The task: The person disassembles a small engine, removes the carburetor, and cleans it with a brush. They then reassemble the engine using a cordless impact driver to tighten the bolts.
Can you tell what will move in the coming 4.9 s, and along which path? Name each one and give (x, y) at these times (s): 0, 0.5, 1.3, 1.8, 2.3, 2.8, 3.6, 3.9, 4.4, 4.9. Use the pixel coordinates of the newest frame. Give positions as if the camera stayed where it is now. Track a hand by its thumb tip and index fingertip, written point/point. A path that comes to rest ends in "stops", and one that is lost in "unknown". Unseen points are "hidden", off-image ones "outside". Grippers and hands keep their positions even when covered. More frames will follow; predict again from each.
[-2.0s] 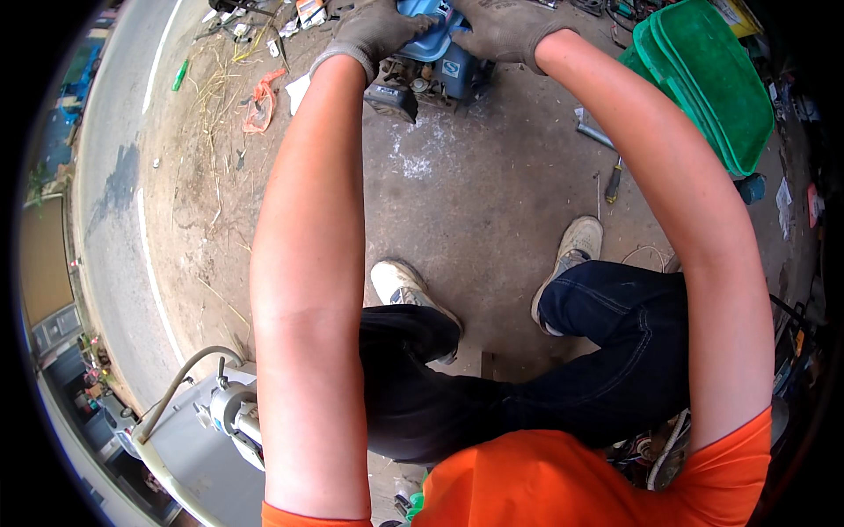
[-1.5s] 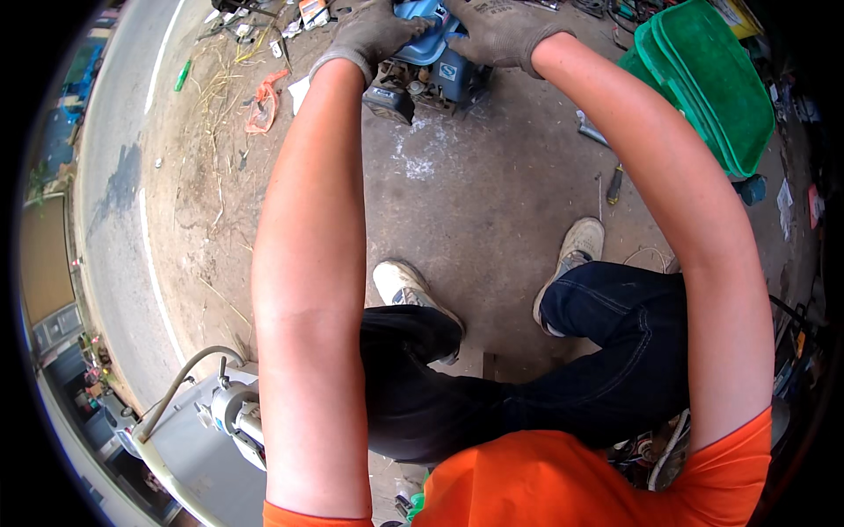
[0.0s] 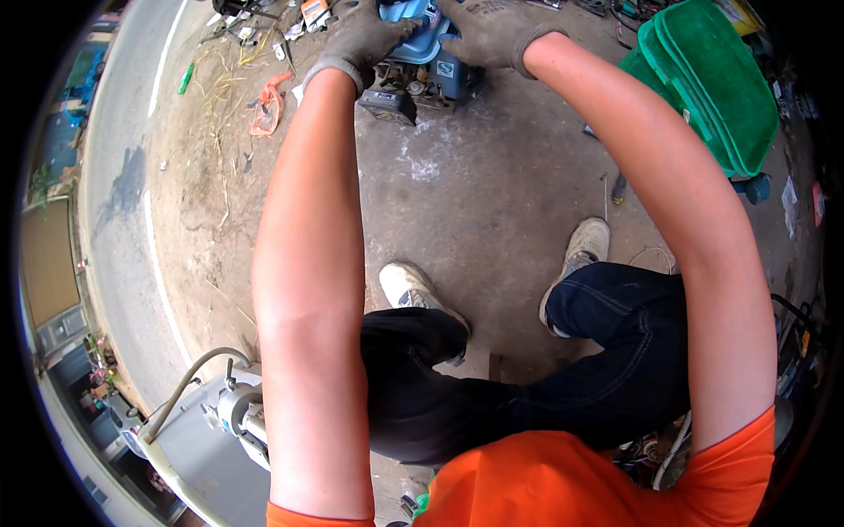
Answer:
small engine with blue fuel tank: (419, 55) (411, 58) (405, 62) (403, 68) (410, 64) (392, 53) (410, 60) (398, 62) (411, 57) (423, 55)
left hand: (422, 22)/outside (423, 21)/outside (413, 27)/outside (402, 22)/outside (400, 18)/outside (383, 19)/outside (385, 21)/(321, 18) (359, 35)/(310, 29) (398, 24)/(326, 27) (404, 24)/(341, 22)
right hand: (449, 43)/(443, 0) (457, 34)/(446, 5) (443, 34)/(433, 9) (439, 41)/(432, 16) (437, 40)/(432, 14) (645, 2)/outside (767, 174)/(766, 163) (778, 150)/(776, 142) (666, 120)/(665, 117) (676, 114)/(679, 115)

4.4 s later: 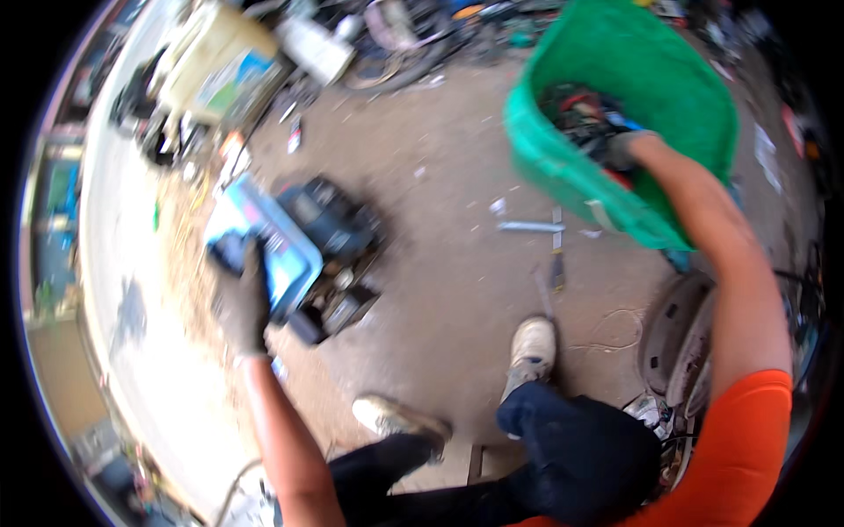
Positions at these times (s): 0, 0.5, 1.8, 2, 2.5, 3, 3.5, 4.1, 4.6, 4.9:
small engine with blue fuel tank: (293, 250) (297, 254) (294, 259) (294, 258) (285, 273) (298, 258) (309, 249) (298, 251) (289, 256) (289, 254)
socket bit set in holder: hidden hidden (267, 228) (279, 217) (293, 229) (313, 237) (619, 293) (630, 290) stops
left hand: (261, 238)/(217, 245) (263, 240)/(223, 243) (288, 243)/(281, 217) (288, 243)/(280, 217) (287, 246)/(285, 235) (298, 241)/(286, 217) (269, 240)/(247, 209) (238, 262)/(220, 237) (227, 265)/(212, 243) (226, 263)/(211, 242)
right hand: (603, 162)/(603, 154) (616, 146)/(621, 141) (287, 241)/(277, 215) (285, 241)/(278, 213) (316, 177)/(320, 165) (295, 192)/(305, 179) (632, 274)/(630, 274) (772, 159)/(768, 162) (752, 145)/(745, 150) (749, 147)/(739, 151)

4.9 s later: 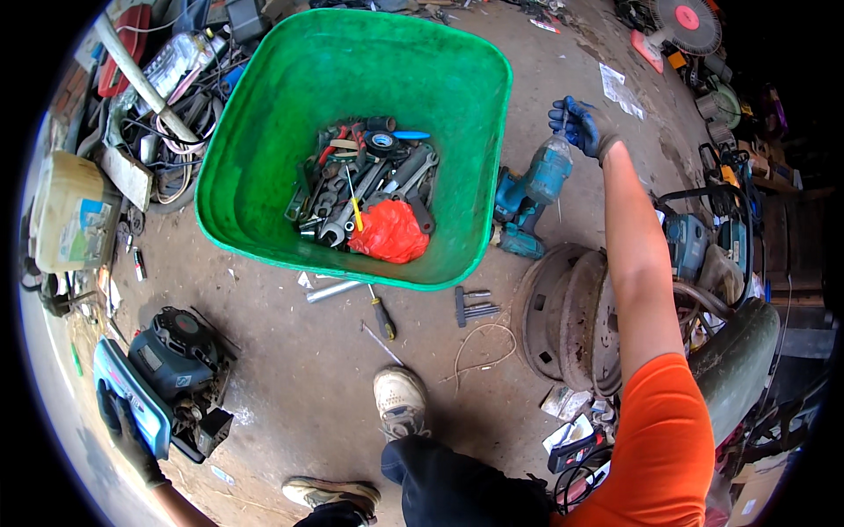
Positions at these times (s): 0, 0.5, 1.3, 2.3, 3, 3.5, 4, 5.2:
small engine with blue fuel tank: (158, 382) (156, 393) (161, 397) (166, 405) (170, 410) (171, 416) stops
cordless impact wrench: (538, 182) (542, 175) (555, 258) (326, 406) (334, 406) (325, 407) (331, 413) (328, 418)
long metal socket bit: (564, 121) (558, 119) hidden (246, 386) (254, 391) (247, 388) (249, 397) (251, 400)
left hand: (117, 404)/(103, 387) (116, 402)/(102, 386) (123, 390)/(108, 378) (127, 392)/(111, 395) (127, 399)/(113, 404) (130, 406)/(116, 409) (130, 408)/(118, 412) (133, 413)/(121, 416)
right hand: (565, 97)/(555, 107) (556, 182)/(555, 177) (630, 215)/(611, 185) (303, 414)/(295, 413) (312, 414)/(305, 415) (303, 410)/(297, 417) (303, 413)/(300, 427) (305, 427)/(299, 431)

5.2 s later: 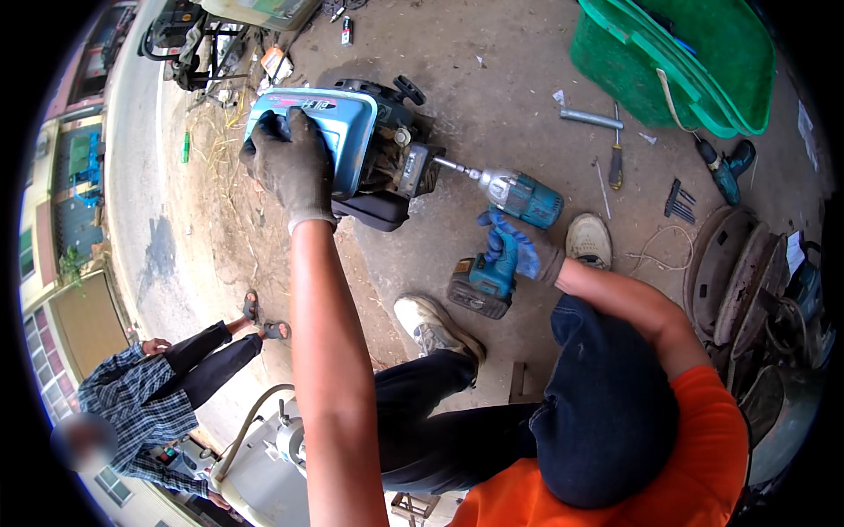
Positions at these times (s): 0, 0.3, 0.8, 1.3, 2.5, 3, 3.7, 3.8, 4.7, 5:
small engine with blue fuel tank: (343, 145) (341, 148) (337, 151) (338, 151) (337, 155) (333, 158) stops
cordless impact wrench: (508, 229) (507, 230) (533, 229) (560, 229) (505, 241) (499, 239) (497, 244) (497, 244) (546, 236) (557, 233)
long metal socket bit: (450, 165) (449, 164) (490, 155) (529, 161) (428, 192) (424, 197) (425, 197) (426, 197) (508, 169) (522, 173)
left hand: (295, 112)/(264, 121) (293, 116)/(261, 125) (289, 120)/(259, 129) (285, 120)/(258, 130) (282, 126)/(257, 135) (279, 128)/(254, 137) (275, 133)/(252, 143) (276, 133)/(252, 144) (271, 141)/(246, 151) (274, 137)/(253, 144)
right hand: (498, 215)/(480, 222) (498, 209)/(479, 221) (533, 198)/(506, 212) (555, 202)/(538, 212) (488, 229)/(470, 243) (481, 246)/(470, 230) (481, 245)/(469, 241) (481, 243)/(469, 241) (539, 210)/(521, 220) (546, 209)/(535, 217)

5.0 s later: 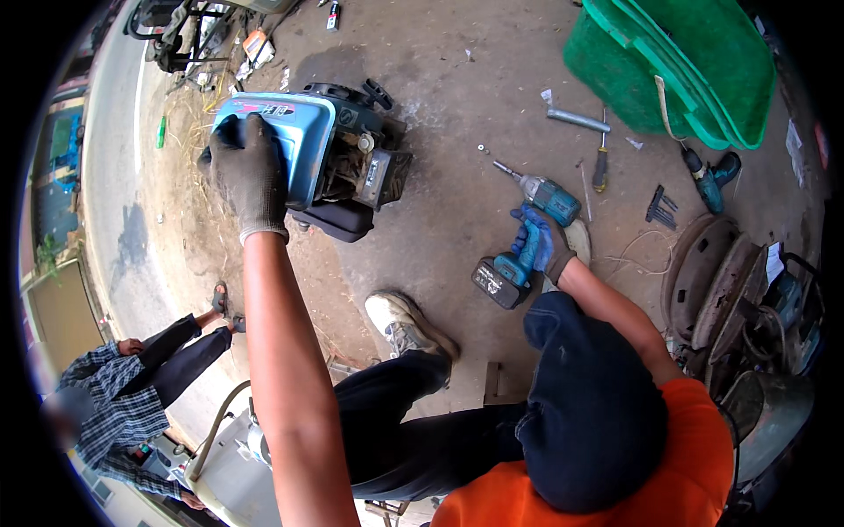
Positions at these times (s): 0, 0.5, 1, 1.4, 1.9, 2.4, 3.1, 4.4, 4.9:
small engine with blue fuel tank: (311, 150) (305, 150) (302, 130) (305, 126) (275, 151) stops
cordless impact wrench: (535, 232) (627, 230) (669, 215) (671, 220) (675, 219) (617, 233) stops
long metal socket bit: (504, 169) (638, 135) (687, 144) (704, 155) (703, 149) (702, 147) hidden hidden hidden
dusty black air filter housing: (385, 178) (385, 178) (385, 178) (385, 178) (385, 178) (366, 186) (378, 191) (404, 224) (420, 243)
left hand: (253, 118)/(230, 125) (260, 112)/(239, 122) (263, 102)/(257, 90) (267, 93)/(264, 85) (245, 174)/(239, 164) (351, 189)/(359, 184) (363, 193)/(362, 190) (392, 230)/(390, 216) (383, 271)/(399, 205)
right hand: (525, 207)/(513, 214) (640, 205)/(620, 194) (665, 197)/(677, 183) (667, 201)/(680, 192) (654, 202)/(675, 191) (681, 238)/(670, 229) (449, 400)/(459, 312) (493, 335)/(504, 277) (501, 335)/(500, 276)

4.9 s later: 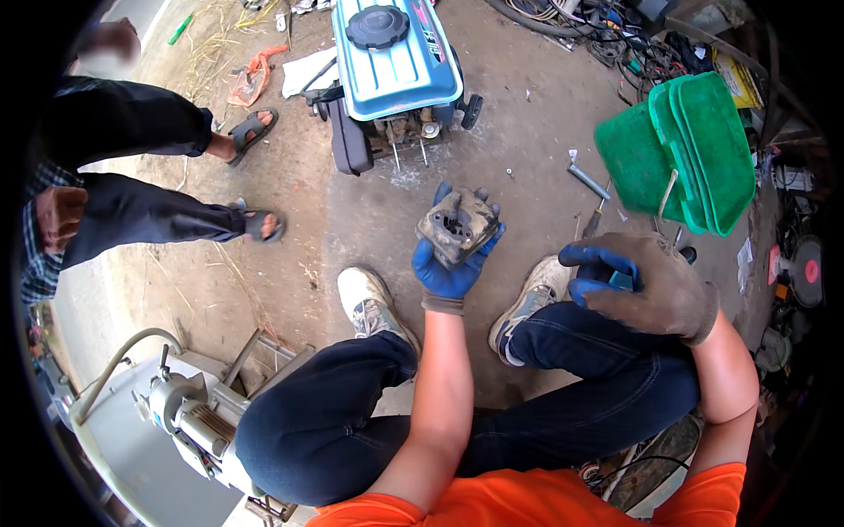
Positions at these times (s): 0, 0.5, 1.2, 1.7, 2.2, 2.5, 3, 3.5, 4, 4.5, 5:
dusty black air filter housing: (458, 227) (465, 235) (431, 243) (426, 252) (423, 259) (425, 252) (456, 248) (469, 245) (468, 247) (472, 252) (471, 274)
thin metal gasket: hidden hidden hidden (421, 170) (429, 179) (495, 173) (533, 192) (527, 178) (527, 178) hidden hidden
short black rubber hose: hidden hidden hidden hidden hidden hidden hidden (475, 229) (476, 231) (495, 222) (493, 217)
left hand: (422, 238)/(448, 186) (427, 252)/(457, 183) (399, 262)/(419, 211) (386, 272)/(415, 211) (376, 276)/(413, 215) (386, 273)/(417, 212) (420, 261)/(452, 212) (443, 255)/(460, 210) (457, 254)/(466, 209) (445, 251)/(470, 211) (450, 238)/(481, 223)
right hand: (587, 299)/(579, 259) (528, 245)/(526, 192) (419, 169)/(427, 157) (424, 157)/(430, 161) (424, 162)/(429, 172) (492, 170)/(492, 182) (532, 171)/(536, 191) (510, 256)/(498, 216) (499, 246)/(488, 220) (503, 210)/(499, 209) (509, 195)/(494, 205)

